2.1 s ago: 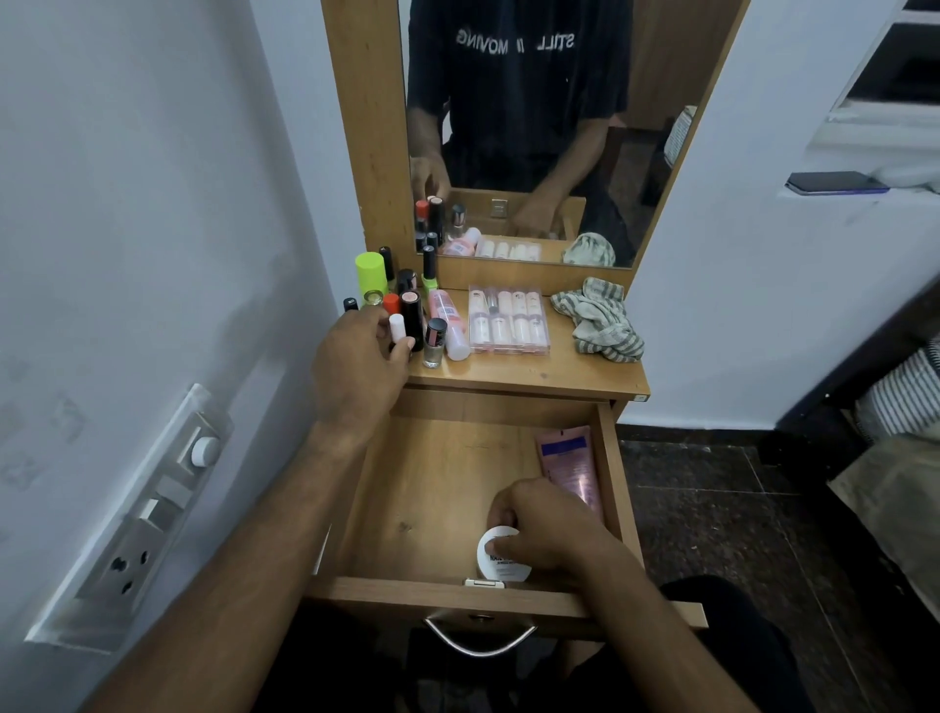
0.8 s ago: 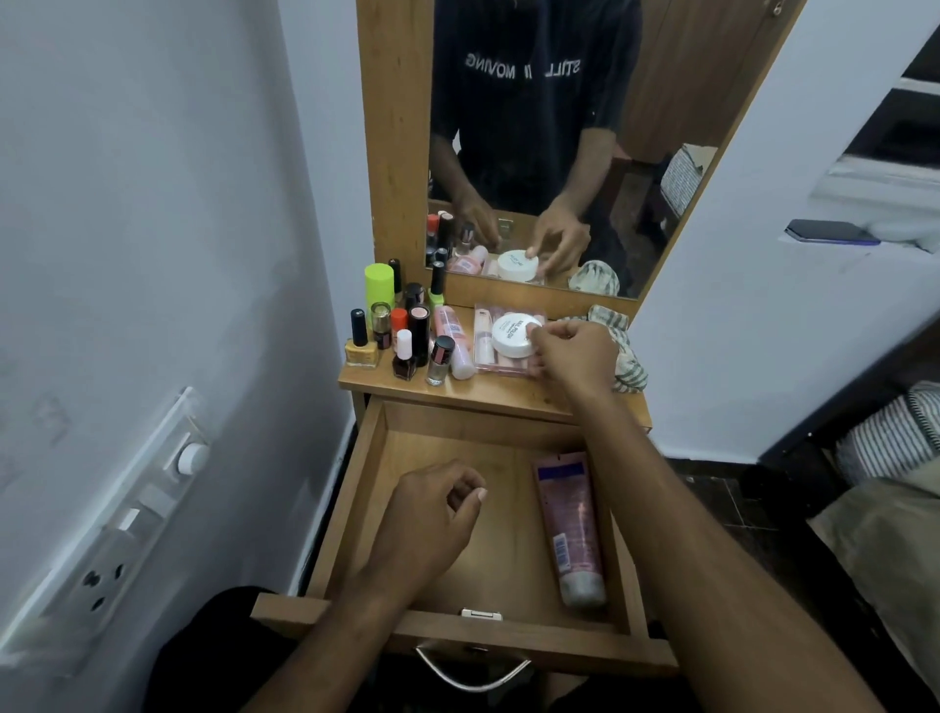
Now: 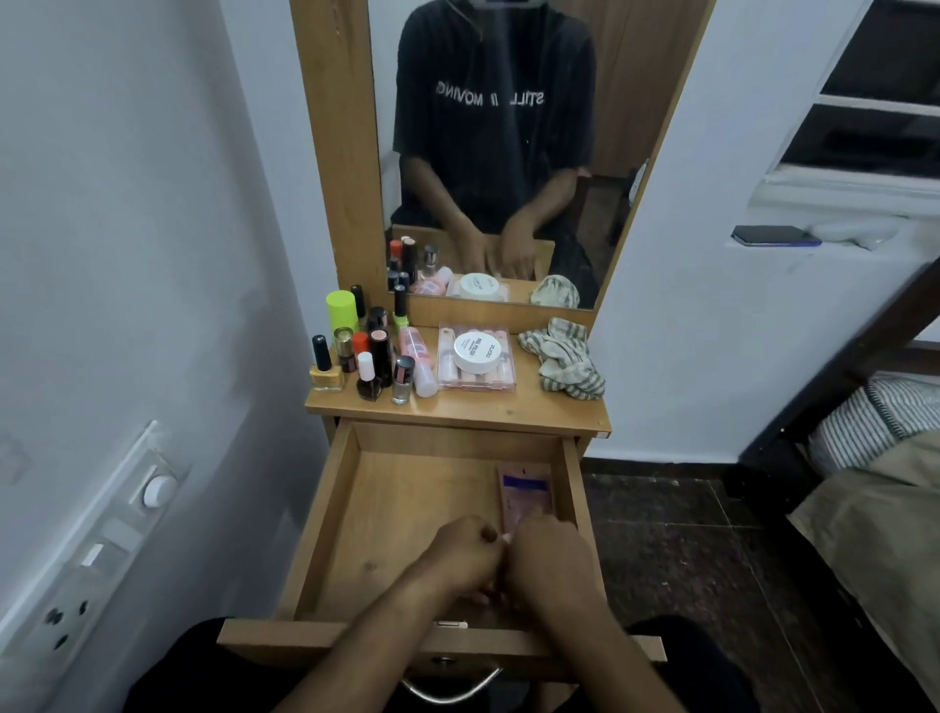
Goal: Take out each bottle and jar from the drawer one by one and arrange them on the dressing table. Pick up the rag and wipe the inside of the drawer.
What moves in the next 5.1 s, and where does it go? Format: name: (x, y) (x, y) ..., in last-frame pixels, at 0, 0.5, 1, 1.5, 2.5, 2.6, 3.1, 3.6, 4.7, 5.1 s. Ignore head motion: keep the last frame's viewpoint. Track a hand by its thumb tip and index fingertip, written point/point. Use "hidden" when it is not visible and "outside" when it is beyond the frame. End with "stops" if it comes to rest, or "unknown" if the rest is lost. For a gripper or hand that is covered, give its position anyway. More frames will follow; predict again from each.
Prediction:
large pink lotion tube: (527, 517) (538, 468) (557, 386) (535, 357) (526, 372) stops
green and white checked rag: (564, 357) (564, 357) (564, 357) (564, 357) (564, 357) (564, 357) (591, 363) (608, 367) (456, 525) (459, 525)
left hand: (513, 530)/(511, 546) (518, 457)/(515, 439) (541, 385)/(534, 359) (519, 386)/(523, 356) (482, 439)/(486, 423) (479, 445)/(483, 433) (480, 460)/(488, 456) (501, 452)/(531, 475) (428, 507)/(430, 488) (446, 511)/(457, 492)
right hand: (508, 542)/(517, 532) (525, 487)/(538, 443) (560, 399)/(562, 369) (529, 370)/(551, 356) (578, 348)/(601, 336) (579, 356)/(601, 339) (653, 342)/(635, 364) (710, 359)/(670, 338) (482, 537)/(482, 515) (462, 501)/(470, 470)

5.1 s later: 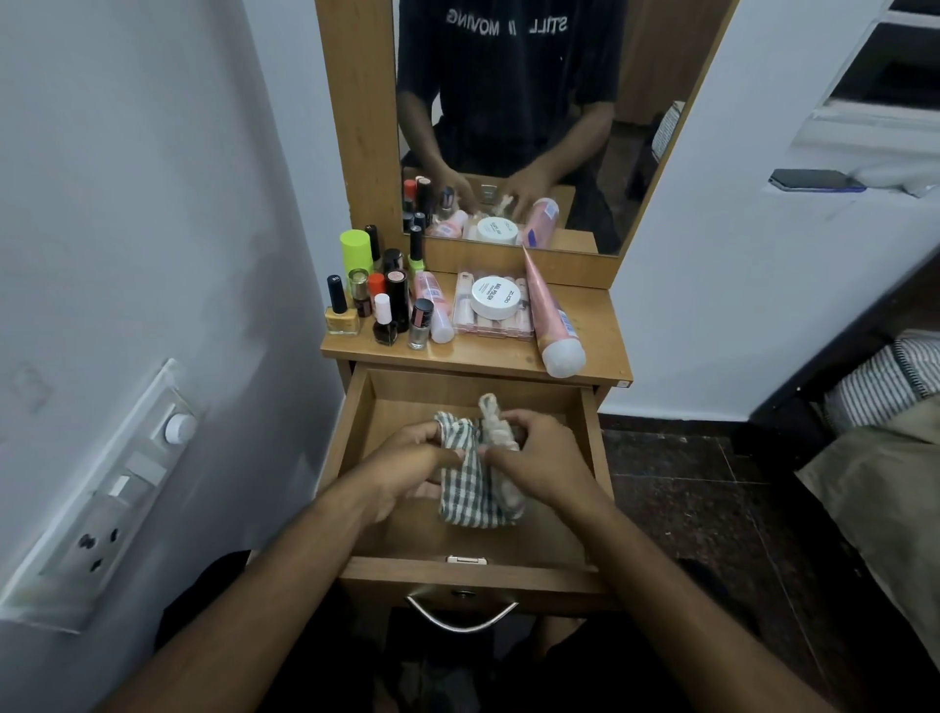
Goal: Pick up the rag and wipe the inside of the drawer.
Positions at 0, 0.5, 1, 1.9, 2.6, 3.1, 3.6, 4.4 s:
green and white checked rag: (479, 468) (452, 474) (405, 458) (451, 444) (519, 459) (521, 520) (492, 528) (356, 524)
left hand: (464, 456)/(474, 438) (448, 474)/(443, 446) (393, 419)/(399, 416) (395, 418)/(402, 419) (424, 452)/(420, 453) (422, 496)/(413, 461) (400, 491)/(412, 481) (354, 425)/(350, 391)
right hand: (481, 446)/(488, 417) (457, 460)/(455, 409) (394, 469)/(404, 411) (457, 469)/(456, 403) (517, 483)/(535, 416) (544, 518)/(527, 501) (504, 527)/(484, 499) (364, 526)/(354, 509)

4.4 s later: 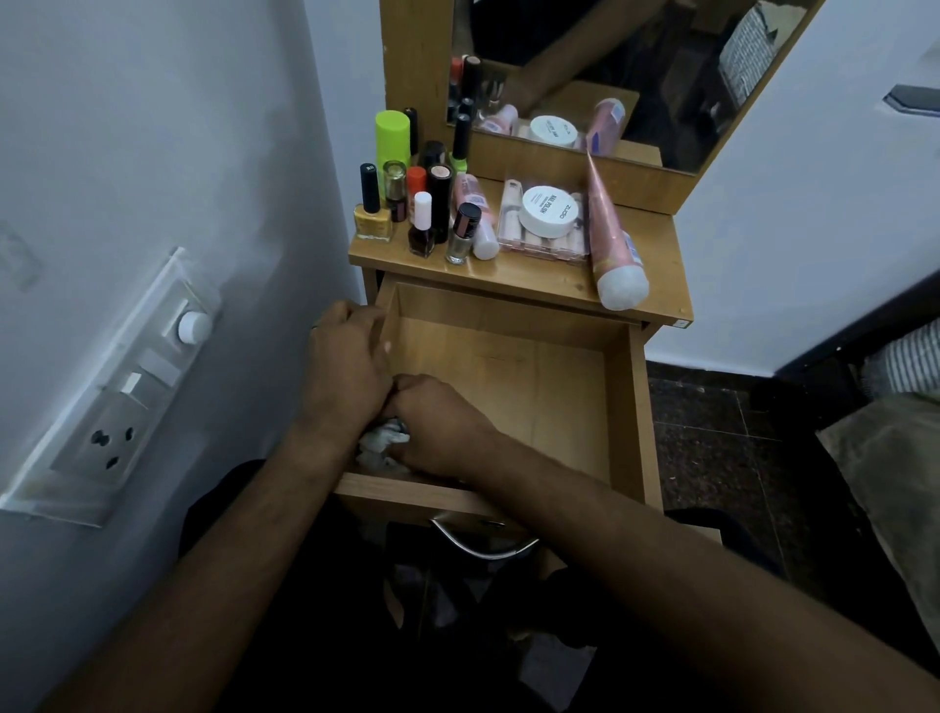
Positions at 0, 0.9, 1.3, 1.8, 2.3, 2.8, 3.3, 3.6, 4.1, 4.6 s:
green and white checked rag: (383, 445) (454, 354) (553, 373) (569, 459) (530, 405) (493, 452) (491, 378) (464, 377) (430, 448) (421, 318)
left hand: (382, 342)/(378, 305) (383, 339)/(374, 305) (383, 343)/(373, 307) (380, 351)/(369, 314) (383, 352)/(373, 315) (380, 350)/(375, 319) (381, 352)/(374, 316) (376, 352)/(376, 320) (362, 350)/(375, 318) (360, 340)/(371, 328)
right hand: (388, 447)/(378, 430) (447, 356)/(437, 345) (569, 371)/(553, 343) (581, 434)/(564, 415) (532, 389)/(520, 366) (505, 447)/(480, 431) (493, 365)/(479, 348) (471, 362)/(461, 351) (440, 440)/(410, 428) (429, 314)/(419, 310)

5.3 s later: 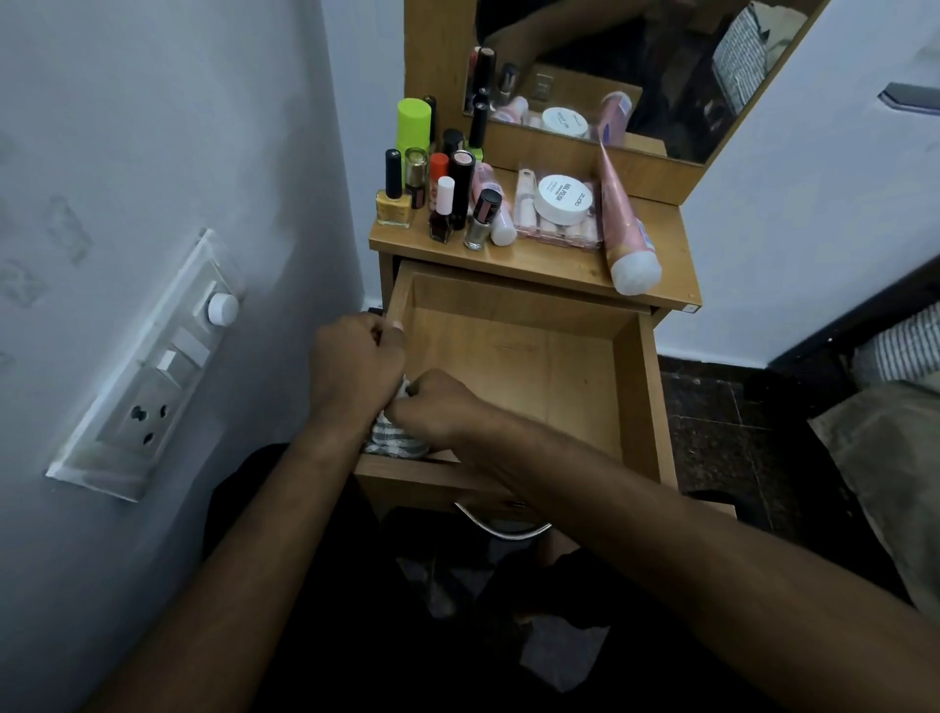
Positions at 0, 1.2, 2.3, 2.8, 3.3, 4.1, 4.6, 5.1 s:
green and white checked rag: (394, 431) (623, 471) (590, 381) (574, 347) (598, 332) (449, 291) (407, 348) (433, 401)
left hand: (394, 317)/(397, 338) (402, 336)/(393, 333) (399, 335)/(393, 335) (399, 335)/(392, 329) (397, 328)/(395, 329) (395, 321)/(395, 343) (381, 332)/(392, 335) (374, 322)/(394, 342)
right hand: (388, 414)/(398, 423) (639, 466)/(614, 471) (598, 360)/(607, 356) (591, 352)/(591, 332) (591, 331)/(609, 340) (430, 289)/(454, 294) (421, 365)/(409, 367) (455, 407)/(442, 393)

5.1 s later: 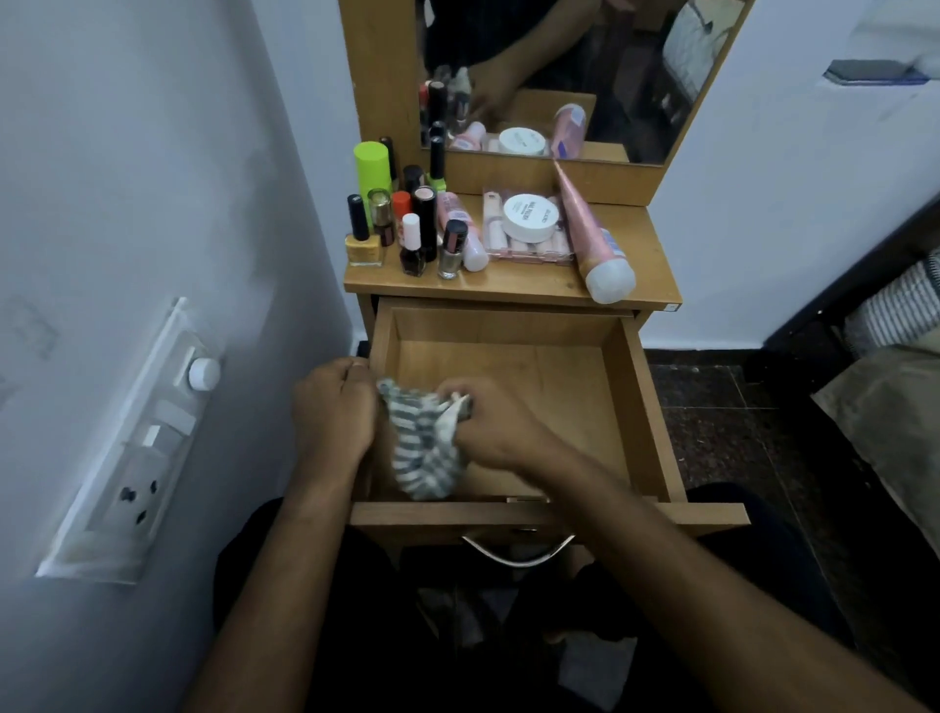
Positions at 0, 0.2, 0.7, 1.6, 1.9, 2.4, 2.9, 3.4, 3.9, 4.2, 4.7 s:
green and white checked rag: (425, 437) (493, 365) (406, 439) (592, 470) (532, 458) (374, 505) (462, 504) (681, 507) (701, 478) (655, 411) (607, 329)
right hand: (448, 439)/(432, 428) (519, 366)/(498, 340) (408, 453)/(402, 391) (604, 448)/(568, 466) (525, 433)/(515, 468) (362, 512)/(374, 483) (456, 538)/(452, 477) (678, 525)/(658, 471) (687, 473)/(674, 445) (640, 410)/(640, 377) (611, 352)/(615, 316)

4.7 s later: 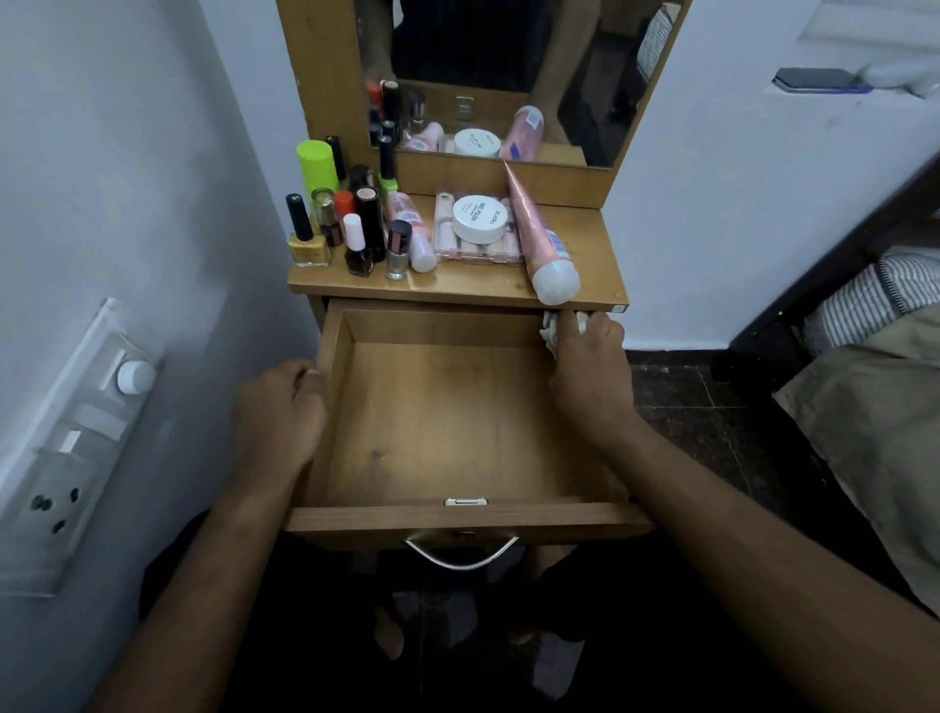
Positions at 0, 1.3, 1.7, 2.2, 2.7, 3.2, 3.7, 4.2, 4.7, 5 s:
green and white checked rag: (560, 329) (465, 362) (482, 338) (407, 321) (431, 334) (508, 335) (359, 332) (303, 391) (329, 474) (418, 455)
left hand: (307, 369)/(326, 375) (307, 368)/(324, 371) (307, 364)/(323, 373) (280, 347)/(315, 382) (287, 341)/(317, 397) (309, 342)/(317, 397) (289, 331)/(323, 389) (227, 325)/(303, 393) (329, 459)/(344, 472) (429, 500)/(443, 464)
right hand: (563, 352)/(567, 317) (473, 378)/(468, 327) (494, 366)/(502, 315) (409, 318)/(429, 307) (433, 357)/(451, 312) (527, 342)/(527, 308) (369, 352)/(369, 309) (311, 417)/(285, 382) (326, 522)/(309, 515) (410, 519)/(392, 507)

